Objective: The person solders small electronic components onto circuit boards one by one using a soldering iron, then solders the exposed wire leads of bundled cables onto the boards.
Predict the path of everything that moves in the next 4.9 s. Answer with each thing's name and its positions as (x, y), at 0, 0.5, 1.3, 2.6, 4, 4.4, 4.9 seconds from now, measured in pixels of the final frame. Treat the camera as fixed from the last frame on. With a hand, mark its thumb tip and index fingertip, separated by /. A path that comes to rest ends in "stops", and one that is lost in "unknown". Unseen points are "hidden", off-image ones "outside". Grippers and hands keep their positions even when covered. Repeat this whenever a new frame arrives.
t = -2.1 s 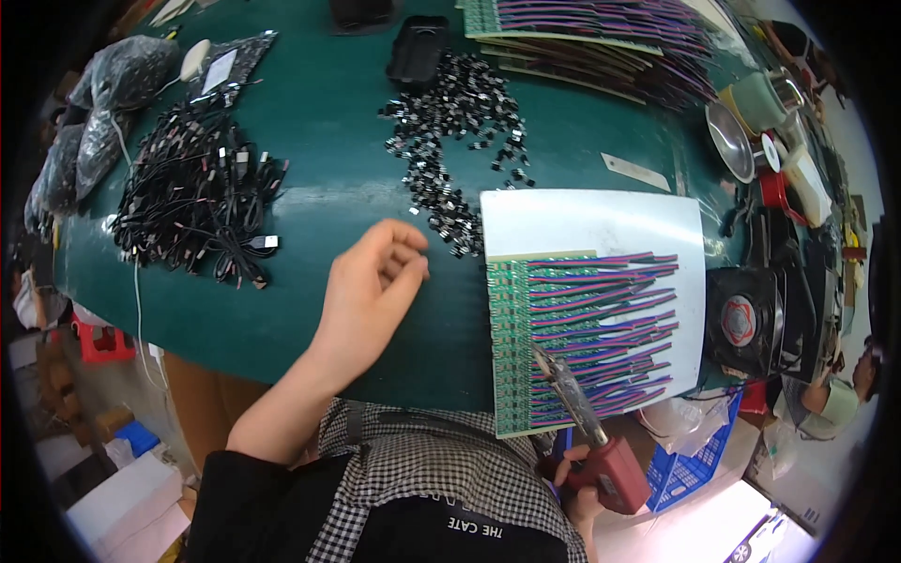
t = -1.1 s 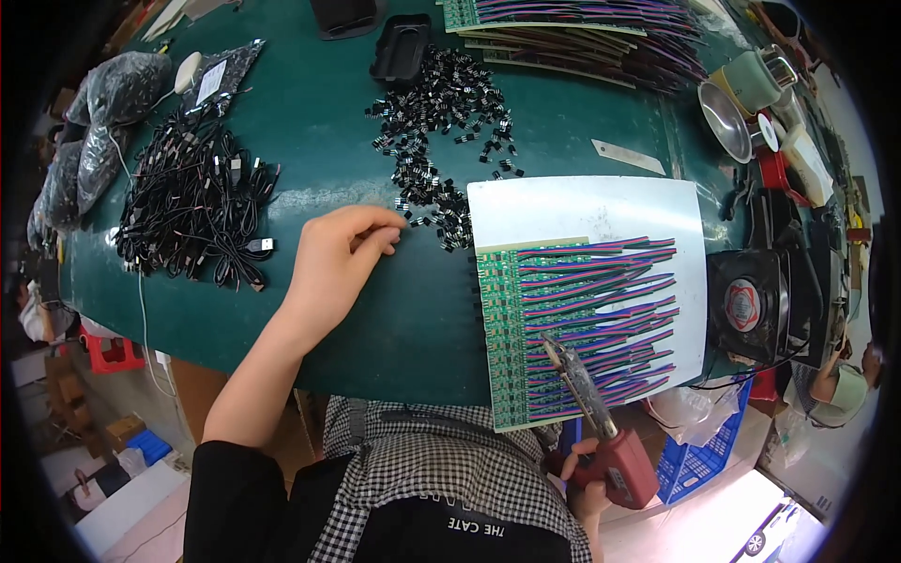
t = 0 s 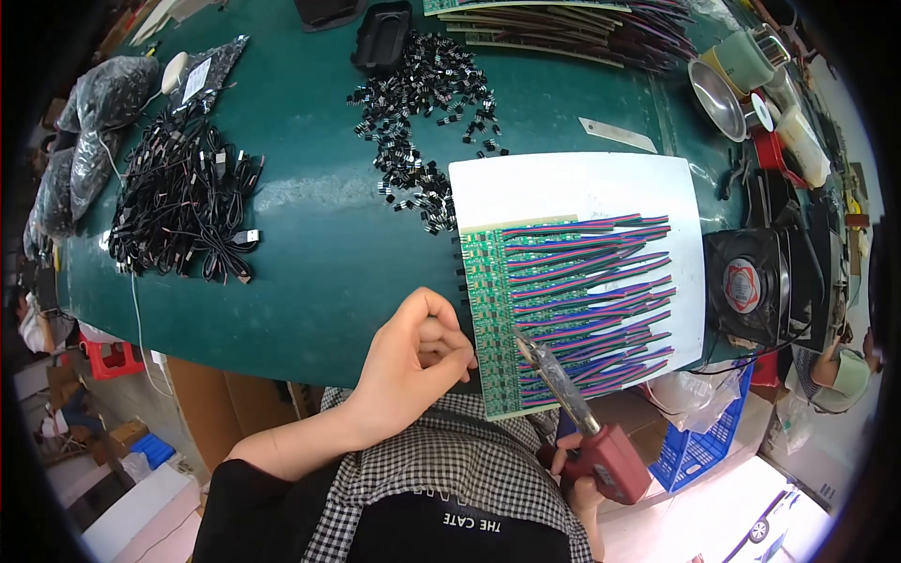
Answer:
red soldering gun: (595, 436) (581, 440) (577, 443) (605, 435) (574, 444) (575, 448) (609, 439)
small black electronic component: hidden hidden hidden (399, 208) (475, 357) (474, 356) (472, 365)
left hand: (465, 352)/(455, 333) (469, 345)/(450, 322) (465, 349)/(451, 325) (397, 223)/(398, 201) (467, 360)/(451, 339) (468, 358)/(449, 338) (424, 283)/(411, 260)
right hand: (581, 490)/(569, 434) (557, 476)/(550, 456) (556, 483)/(552, 455) (591, 491)/(576, 433) (555, 493)/(562, 448) (559, 492)/(563, 448) (597, 493)/(573, 444)

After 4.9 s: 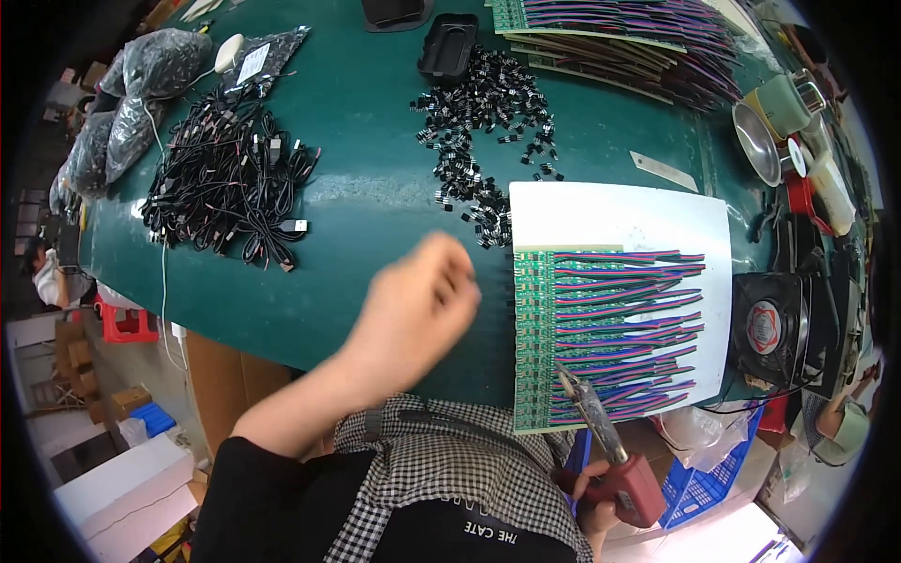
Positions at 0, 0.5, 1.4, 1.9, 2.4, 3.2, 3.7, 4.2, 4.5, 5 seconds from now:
red soldering gun: (622, 463) (615, 466) (605, 469) (593, 472) (590, 474) (620, 472) (627, 466) (616, 474) (602, 478) (592, 476)
small black electronic component: hidden (436, 194) (500, 393) (501, 380) (501, 381) (503, 382) (508, 388) hidden hidden hidden
small black electronic component: hidden hidden hidden hidden hidden hidden (439, 199) (477, 358) (503, 398) (504, 388)
left hand: (468, 293)/(457, 269) (432, 230)/(434, 226) (499, 397)/(497, 390) (502, 387)/(496, 379) (502, 387)/(495, 380) (505, 386)/(496, 377) (430, 206)/(424, 192) (470, 357)/(477, 356) (499, 403)/(490, 389) (502, 395)/(489, 379)
right hand: (606, 514)/(586, 465) (595, 518)/(588, 463) (587, 517)/(579, 471) (573, 515)/(572, 477) (563, 519)/(580, 470) (606, 519)/(590, 475) (614, 519)/(603, 466) (602, 527)/(590, 474) (587, 525)/(579, 482) (568, 520)/(573, 480)

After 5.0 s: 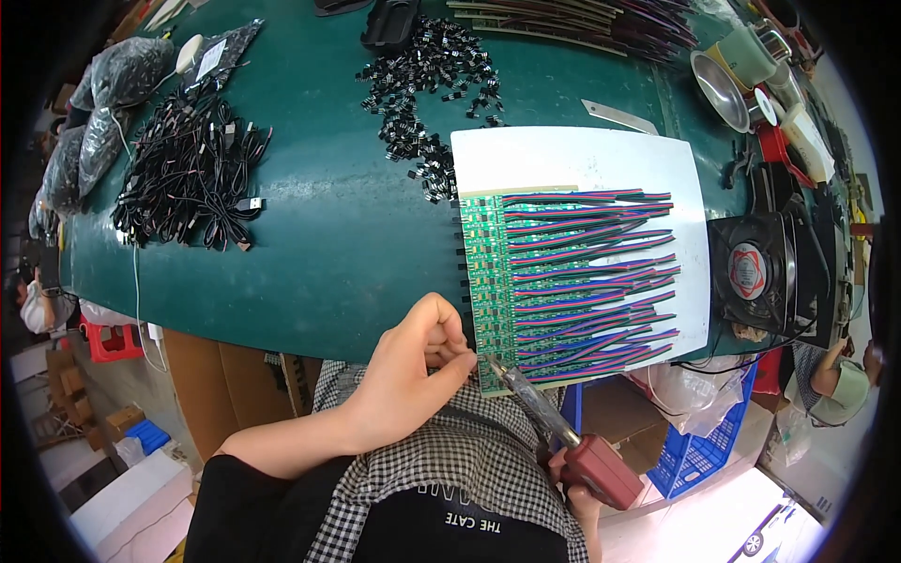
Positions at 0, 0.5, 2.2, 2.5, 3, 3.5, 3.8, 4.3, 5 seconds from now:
red soldering gun: (580, 445) (575, 445) (607, 443) (605, 446) (591, 449) (578, 452) (575, 453) (580, 451) (623, 438)
small black electronic component: hidden hidden hidden (423, 295) (476, 372) (475, 369) (474, 368) (476, 368) (480, 373)
left hand: (470, 357)/(453, 341) (471, 357)/(453, 341) (369, 174)/(371, 163) (408, 289)/(420, 278) (471, 382)/(470, 377) (471, 375)/(460, 367) (471, 371)/(459, 367) (472, 371)/(455, 367) (404, 216)/(398, 196)
right hand: (559, 493)/(561, 451) (556, 494)/(566, 444) (595, 502)/(571, 452) (602, 501)/(566, 471) (576, 504)/(564, 455) (558, 501)/(571, 449) (556, 502)/(569, 449) (563, 501)/(569, 450) (614, 494)/(595, 442)

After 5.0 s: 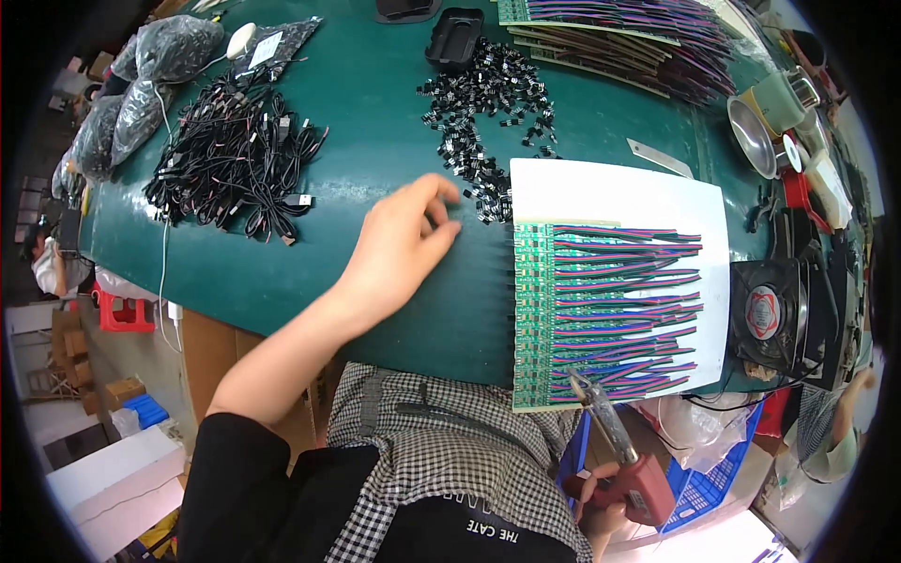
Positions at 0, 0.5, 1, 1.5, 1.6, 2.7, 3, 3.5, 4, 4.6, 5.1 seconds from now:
red soldering gun: (632, 463) (601, 475) (586, 478) (583, 481) (585, 481) (695, 523) (752, 455) (771, 444) (797, 439) (715, 395) (648, 369)
bundled black USB cable: hidden hidden hidden hidden hidden hidden hidden (285, 209) (401, 254) (352, 240) hidden
small black electronic component: hidden (489, 368) (504, 393) (505, 393) (504, 393) hidden hidden hidden hidden hidden hidden
left hand: (453, 231)/(449, 211) (479, 364)/(481, 356) (502, 398)/(488, 391) (501, 397)/(488, 393) (501, 397)/(488, 394) (486, 394)/(477, 388) (438, 339)/(431, 327) (300, 217)/(295, 197) (388, 289)/(399, 256) (465, 257)/(470, 243) (497, 260)/(519, 236)
right hand: (620, 515)/(604, 466) (583, 527)/(576, 475) (563, 525)/(576, 477) (565, 527)/(577, 476) (570, 526)/(579, 478) (668, 554)/(673, 508) (749, 454)/(761, 445) (747, 464)/(757, 451) (751, 502)/(775, 469) (691, 464)/(688, 405) (637, 428)/(635, 372)

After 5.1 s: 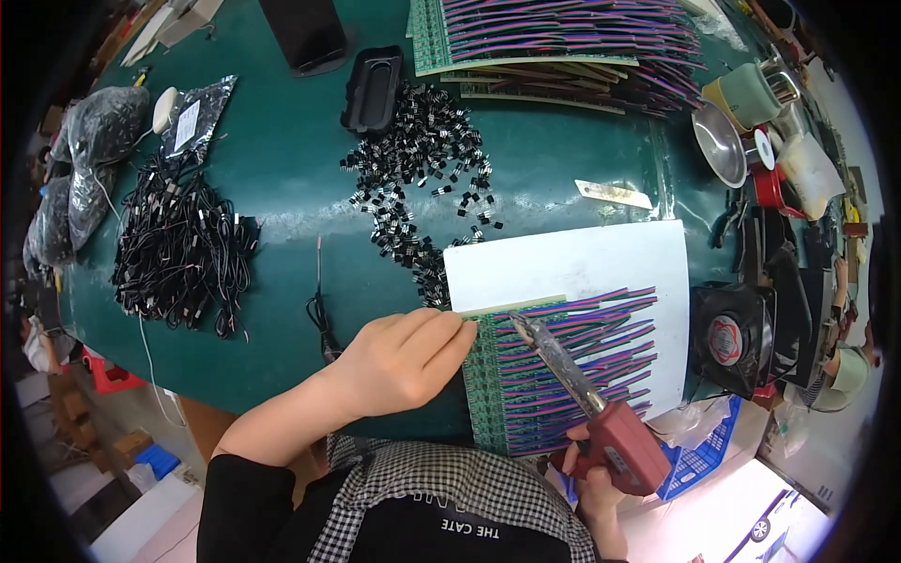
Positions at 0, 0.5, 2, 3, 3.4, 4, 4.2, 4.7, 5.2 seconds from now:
red soldering gun: (602, 415) (581, 418) (580, 420) (575, 423) (574, 423) (567, 421) (566, 420) (594, 415) (580, 410)
left hand: (447, 345)/(463, 324) (443, 344)/(459, 325) (439, 346)/(459, 323) (447, 344)/(454, 333) (448, 342)/(455, 334) (446, 342)/(457, 330) (448, 342)/(458, 328) (451, 347)/(462, 334) (314, 249)/(310, 246)
right hand: (589, 475)/(593, 412) (551, 470)/(566, 424) (555, 476)/(570, 422) (546, 473)/(561, 437) (554, 478)/(568, 426) (540, 475)/(556, 439) (544, 475)/(560, 433) (581, 472)/(589, 416) (557, 455)/(564, 415)

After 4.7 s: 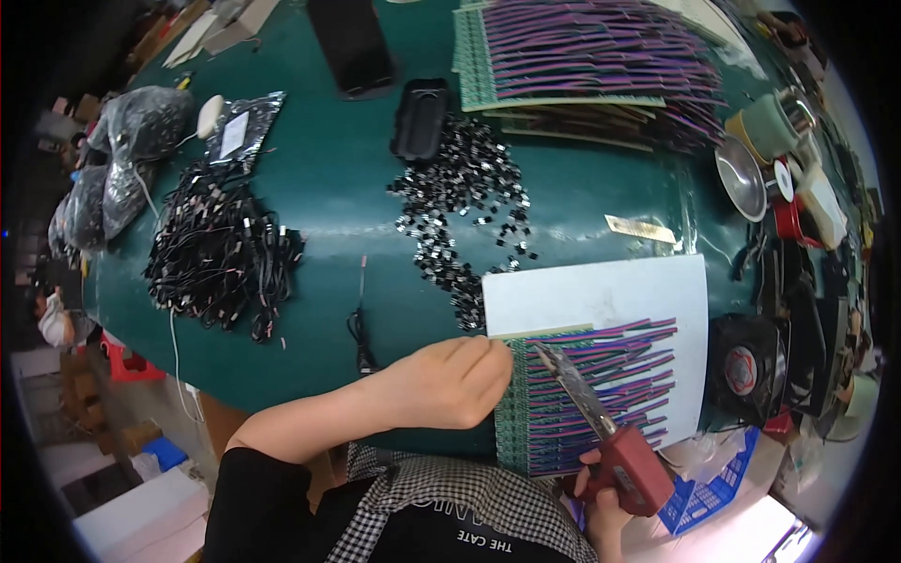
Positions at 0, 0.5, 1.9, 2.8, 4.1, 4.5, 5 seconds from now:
red soldering gun: (614, 438) (601, 432) (608, 440) (587, 447) (589, 453) (632, 436) (610, 359)
bundled black USB cable: (359, 331) hidden (394, 368) (391, 369) (389, 363) (411, 361) (439, 352)
left hand: (484, 364)/(496, 352) (358, 263)/(354, 260) (481, 374)/(502, 355) (480, 374)/(496, 357) (474, 376)/(485, 362) (491, 382)/(499, 366) (321, 245)/(320, 245)
right hand: (598, 492)/(609, 439) (576, 475)/(585, 437) (588, 494)/(598, 443) (567, 496)/(588, 453) (566, 504)/(580, 463) (615, 480)/(598, 461) (621, 461)/(611, 439)

